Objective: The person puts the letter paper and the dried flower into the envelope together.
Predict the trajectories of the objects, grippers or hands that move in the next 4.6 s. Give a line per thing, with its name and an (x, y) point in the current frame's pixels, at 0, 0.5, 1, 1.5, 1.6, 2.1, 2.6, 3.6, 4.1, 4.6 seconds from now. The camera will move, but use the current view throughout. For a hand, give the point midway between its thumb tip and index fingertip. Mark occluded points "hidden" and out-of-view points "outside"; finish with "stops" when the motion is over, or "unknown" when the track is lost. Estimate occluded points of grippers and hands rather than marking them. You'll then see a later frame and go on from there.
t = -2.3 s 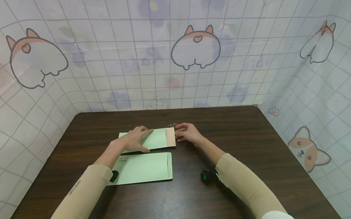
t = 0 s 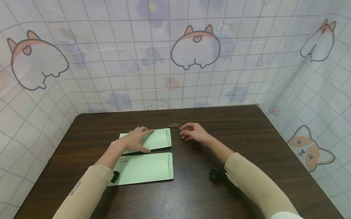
dried flower sprig: (176, 126) (176, 126) (176, 126) (179, 126) (180, 126) (180, 126) (180, 125) (178, 132) (174, 135) (171, 137)
right hand: (181, 130) (195, 127) (197, 126) (194, 126) (193, 127) (193, 127) (195, 126) (193, 131) (186, 133) (179, 135)

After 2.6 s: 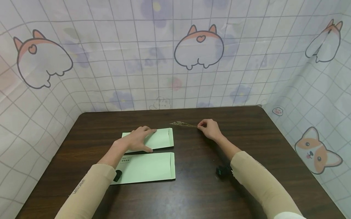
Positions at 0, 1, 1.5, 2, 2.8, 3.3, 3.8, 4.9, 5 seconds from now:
dried flower sprig: (183, 125) (182, 132) (178, 135) (174, 137) (172, 137) (174, 137) (176, 136) (172, 137) (172, 137)
right hand: (197, 126) (195, 131) (188, 133) (181, 135) (175, 135) (180, 134) (184, 136) (177, 135) (176, 135)

